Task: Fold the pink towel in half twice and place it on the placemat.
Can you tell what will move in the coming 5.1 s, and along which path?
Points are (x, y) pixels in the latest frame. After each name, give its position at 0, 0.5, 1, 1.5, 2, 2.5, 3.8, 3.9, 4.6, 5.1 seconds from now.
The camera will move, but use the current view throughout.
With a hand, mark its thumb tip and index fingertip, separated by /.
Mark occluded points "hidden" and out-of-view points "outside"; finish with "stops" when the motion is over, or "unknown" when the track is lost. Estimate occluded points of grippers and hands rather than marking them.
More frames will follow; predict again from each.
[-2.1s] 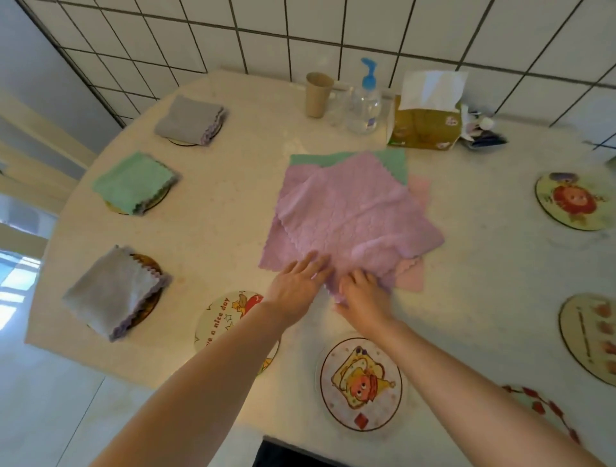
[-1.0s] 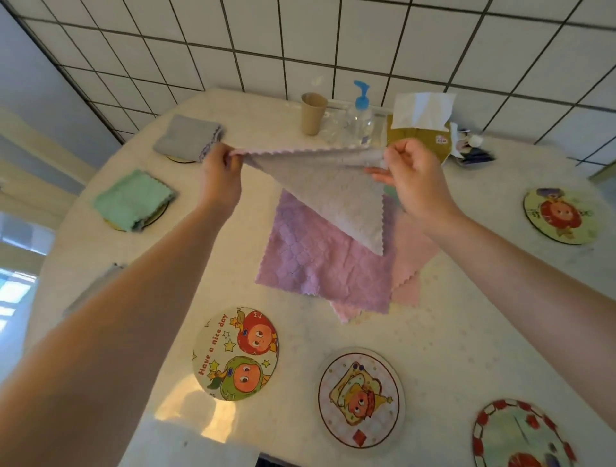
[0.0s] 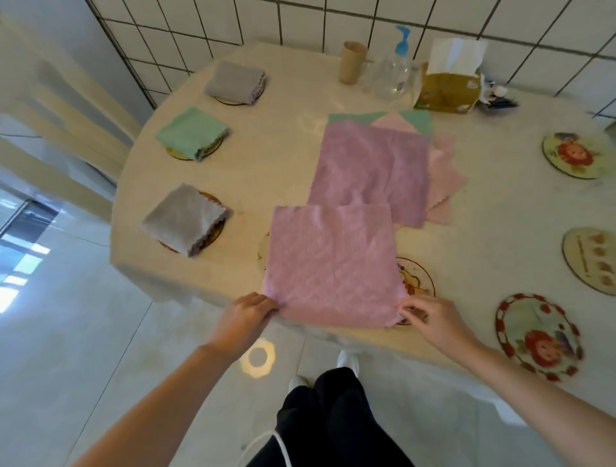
lilac and grey towel: (333, 265) (333, 254) (334, 238) (339, 234) (333, 240) (332, 233) (329, 237) (327, 270) (318, 248) (317, 246)
left hand: (276, 311)/(279, 312) (266, 252)/(271, 242) (276, 215)/(272, 221) (310, 245)/(309, 226) (290, 288)/(288, 258) (351, 277)/(353, 253) (290, 262)/(307, 242) (299, 302)/(311, 286) (289, 243)/(290, 256) (285, 240)/(281, 253)
right hand: (403, 316)/(399, 313) (412, 257)/(411, 258) (395, 219)/(398, 221) (382, 229)/(380, 218) (400, 297)/(376, 274) (378, 259)/(373, 259) (374, 256)/(352, 238) (375, 291)/(352, 277) (339, 233)/(348, 240) (340, 230)/(346, 231)

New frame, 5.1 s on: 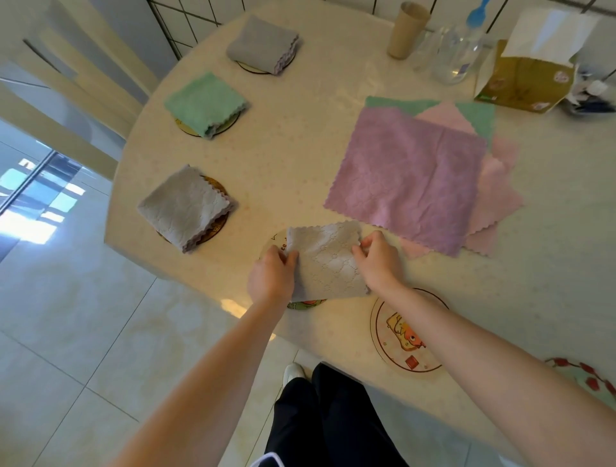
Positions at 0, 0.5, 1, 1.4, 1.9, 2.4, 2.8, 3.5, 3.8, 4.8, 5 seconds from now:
lilac and grey towel: (325, 262) (331, 258) (307, 263) (299, 281) (301, 267) (299, 265) (287, 257) stops
lilac and grey towel: (409, 178) (409, 178) (409, 178) (409, 178) (409, 178) (409, 178) (407, 173) (410, 160) (412, 147) (446, 341) (446, 340)
left hand: (290, 249)/(284, 262) (313, 233)/(301, 250) (279, 222)/(276, 231) (270, 265)/(272, 236) (278, 238)/(286, 215) (297, 220)/(303, 198) (376, 230)/(393, 198) (398, 208)/(404, 201) (349, 152)/(354, 145) (377, 398)/(398, 387) (372, 392)/(393, 390)
right hand: (356, 244)/(363, 246) (345, 238)/(366, 244) (330, 248)/(341, 254) (326, 291)/(331, 284) (316, 293)/(326, 284) (344, 291)/(341, 286) (438, 248)/(442, 237) (465, 190)/(467, 196) (499, 141)/(497, 137) (555, 426)/(558, 437) (555, 420)/(561, 426)

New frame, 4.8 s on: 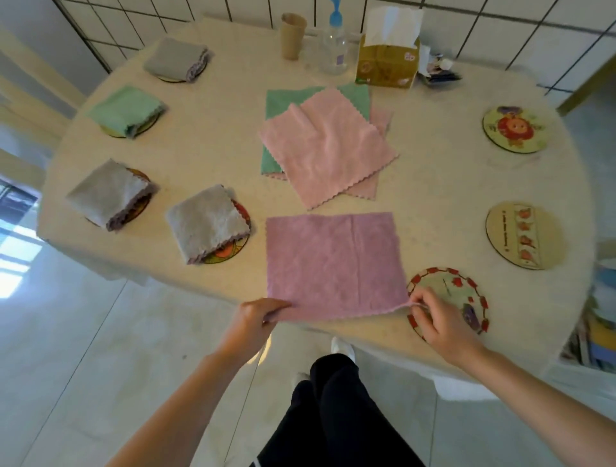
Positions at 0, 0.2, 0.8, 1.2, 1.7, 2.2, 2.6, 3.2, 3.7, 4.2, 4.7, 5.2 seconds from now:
lilac and grey towel: (335, 266) (335, 265) (335, 254) (337, 252) (334, 252) (334, 251) (334, 247) (335, 173) (356, 264) (351, 253) stops
left hand: (275, 315)/(292, 303) (272, 312)/(286, 305) (276, 231)/(276, 241) (265, 238)/(258, 235) (337, 298)/(332, 269) (332, 288)/(318, 261) (359, 252)/(368, 245) (321, 180)/(323, 183) (345, 295)/(350, 292) (327, 247)/(326, 258) (321, 248)/(316, 235) (323, 252)/(311, 233)
right hand: (412, 307)/(409, 312) (411, 302)/(411, 303) (388, 219)/(392, 223) (394, 217)/(398, 215) (411, 296)/(382, 280) (404, 275)/(389, 268) (412, 205)/(397, 196) (371, 168)/(365, 158) (392, 290)/(391, 288) (376, 233)/(384, 246) (371, 227)/(379, 232) (377, 247)/(383, 237)

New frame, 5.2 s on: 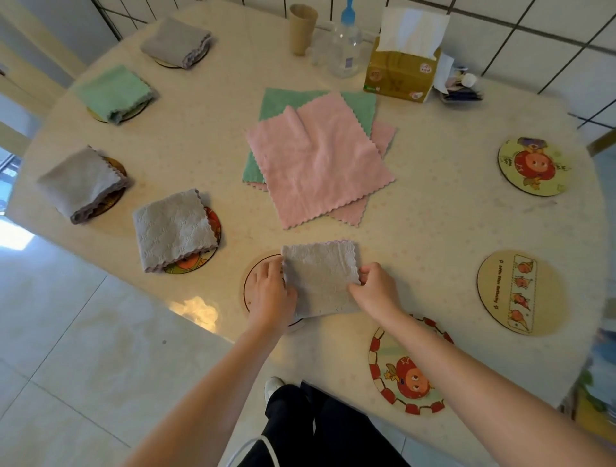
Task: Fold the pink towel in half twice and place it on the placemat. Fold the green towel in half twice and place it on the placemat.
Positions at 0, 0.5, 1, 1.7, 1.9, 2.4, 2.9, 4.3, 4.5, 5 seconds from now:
lilac and grey towel: (321, 279) (324, 272) (272, 295) (279, 297) stops
pink and green towel: (319, 159) (319, 159) (319, 159) (319, 159) (319, 159) (316, 145) (316, 127) (471, 250) (463, 307) (449, 331)
left hand: (289, 281)/(281, 257) (294, 262)/(290, 263) (240, 279)/(239, 276) (245, 258)/(244, 241) (256, 234)/(267, 216) (291, 217)/(294, 213) (289, 158)/(291, 152) (377, 236)/(384, 214) (377, 335)/(391, 322) (369, 364)/(365, 365)
right hand: (350, 282)/(360, 271) (343, 266)/(353, 271) (297, 297)/(300, 296) (327, 280)/(332, 274) (332, 239)/(334, 228) (321, 221)/(331, 205) (377, 171)/(375, 166) outside (559, 352)/(544, 338) (519, 361)/(509, 352)

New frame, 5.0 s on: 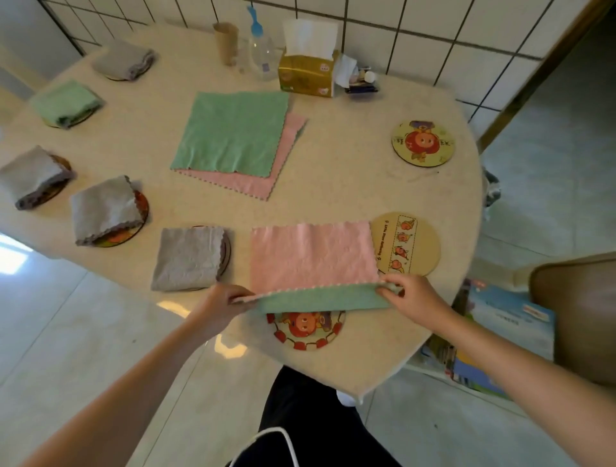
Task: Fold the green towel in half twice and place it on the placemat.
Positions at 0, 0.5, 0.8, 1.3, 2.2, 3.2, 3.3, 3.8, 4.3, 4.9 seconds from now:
pink and green towel: (315, 268) (315, 254) (315, 253) (319, 250) (312, 253) (309, 274) (308, 273) (309, 273) (309, 273) (308, 298)
left hand: (255, 303)/(254, 306) (256, 234)/(254, 246) (256, 231)/(251, 239) (288, 253)/(286, 223) (341, 296)/(340, 258) (279, 265)/(284, 268) (279, 263)/(281, 270) (281, 271)/(275, 254) (274, 274)/(262, 265) (276, 296)/(271, 281)
right hand: (377, 291)/(372, 286) (368, 224)/(369, 227) (372, 227)/(374, 233) (363, 241)/(355, 226) (350, 273)/(336, 266) (333, 257)/(334, 266) (330, 255)/(333, 265) (336, 261)/(342, 252) (327, 262)/(338, 268) (329, 287)/(328, 288)

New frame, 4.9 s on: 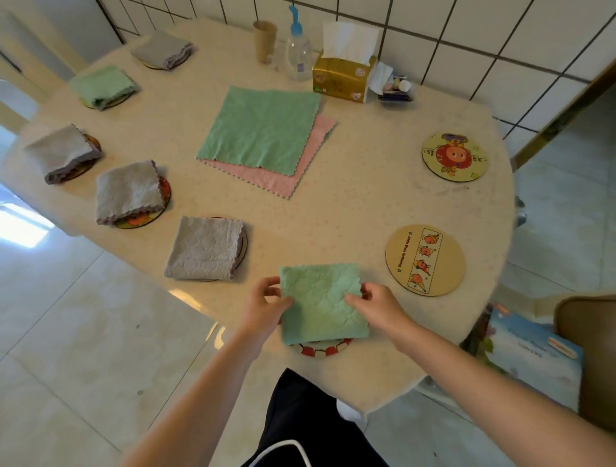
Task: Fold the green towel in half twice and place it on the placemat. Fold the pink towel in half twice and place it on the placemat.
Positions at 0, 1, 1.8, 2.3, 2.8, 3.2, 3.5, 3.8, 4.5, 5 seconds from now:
pink and green towel: (262, 129) (262, 129) (258, 113) (275, 105) (334, 227) (334, 224) (335, 220) (333, 226) (331, 222) (332, 220)
left hand: (290, 298)/(286, 281) (234, 181)/(239, 171) (224, 153)/(228, 146) (215, 106)/(226, 86) (268, 272)/(285, 257) (261, 241)/(266, 242) (274, 197)/(275, 205) (273, 203)/(273, 213) (327, 262)/(330, 239) (311, 260)/(303, 225)
right hand: (346, 295)/(344, 296) (302, 176)/(303, 170) (282, 121)/(279, 118) (326, 98)/(322, 93) (397, 256)/(389, 245) (397, 230)/(397, 234) (395, 192)/(392, 199) (389, 195)/(388, 198) (388, 267)/(362, 242) (393, 251)/(370, 238)

